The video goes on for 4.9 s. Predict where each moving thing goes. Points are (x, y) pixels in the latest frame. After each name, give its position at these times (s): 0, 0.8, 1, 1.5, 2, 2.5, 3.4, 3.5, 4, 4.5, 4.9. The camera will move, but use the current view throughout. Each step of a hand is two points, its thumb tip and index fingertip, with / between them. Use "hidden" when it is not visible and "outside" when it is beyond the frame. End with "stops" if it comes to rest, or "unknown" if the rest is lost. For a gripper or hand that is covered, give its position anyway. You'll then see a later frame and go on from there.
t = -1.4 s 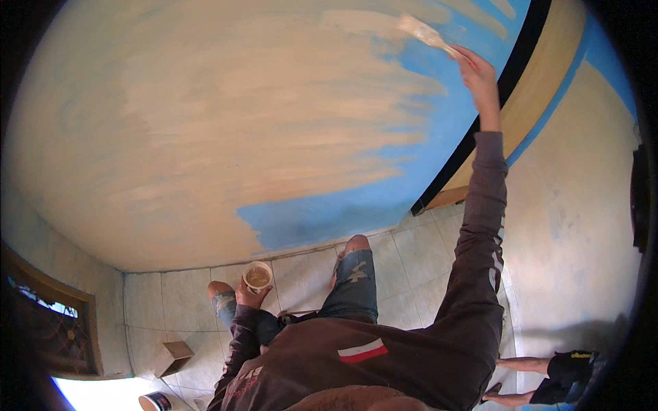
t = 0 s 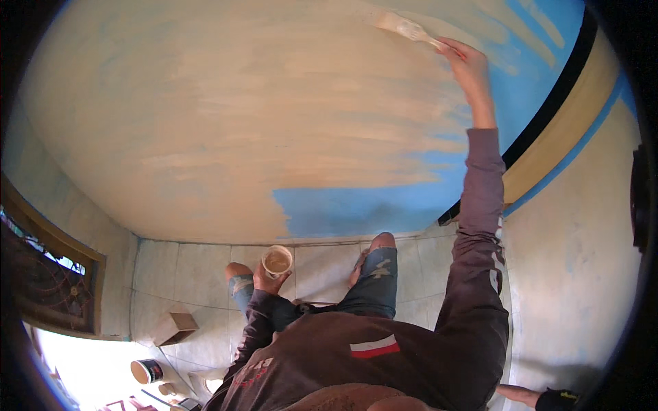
paint-covered flat paintbrush: (413, 32) (496, 64) (532, 84) (498, 60) (542, 87) (501, 67) (535, 91) (516, 78) (429, 58) (535, 115) (487, 80)
right hand: (443, 46)/(440, 39) (514, 82)/(512, 77) (543, 100)/(543, 95) (516, 79)/(513, 72) (543, 99)/(544, 92) (492, 55)/(486, 48) (535, 101)/(535, 100) (513, 91)/(513, 90) (451, 79)/(449, 70) (533, 125)/(533, 121) (482, 91)/(481, 89)

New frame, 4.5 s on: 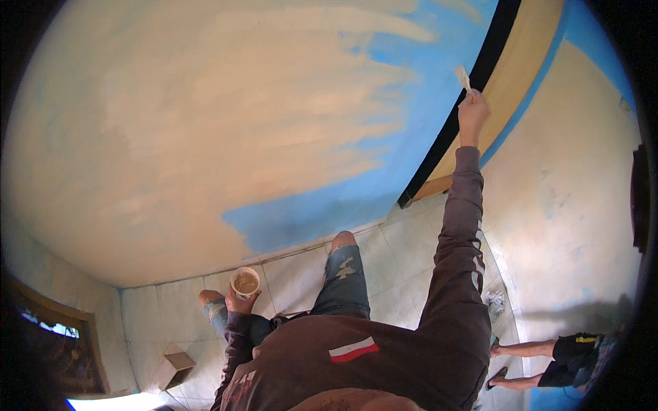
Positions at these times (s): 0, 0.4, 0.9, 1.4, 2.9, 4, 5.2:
paint-covered flat paintbrush: (465, 81) (402, 58) (373, 50) (476, 82) (434, 107) (347, 165) (358, 168)
right hand: (464, 91)/(464, 87) (399, 71)/(398, 69) (398, 62)/(396, 58) (477, 89)/(477, 88) (437, 121)/(435, 118) (368, 180)/(363, 174) (376, 180)/(372, 174)

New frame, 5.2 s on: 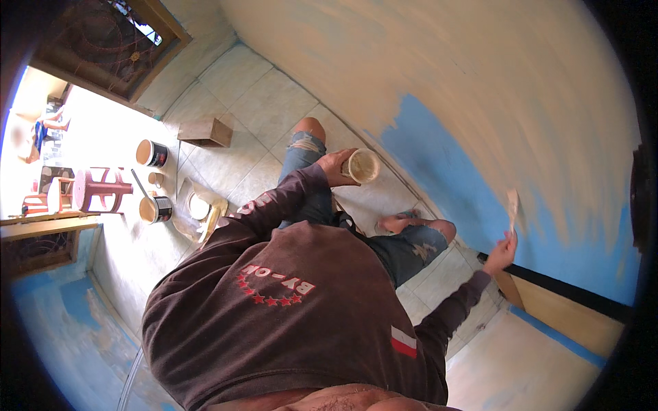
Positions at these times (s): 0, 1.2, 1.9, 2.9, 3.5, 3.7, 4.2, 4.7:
paint-covered flat paintbrush: (513, 212) (530, 248) (498, 198) (518, 239) (536, 260) (535, 276) (511, 215) (537, 277)
right hand: (509, 236)/(512, 229) (520, 265)/(522, 261) (490, 219)/(494, 212) (503, 249)/(509, 246) (524, 278)/(529, 273) (525, 284)/(529, 279) (504, 241)/(508, 234) (525, 285)/(529, 284)

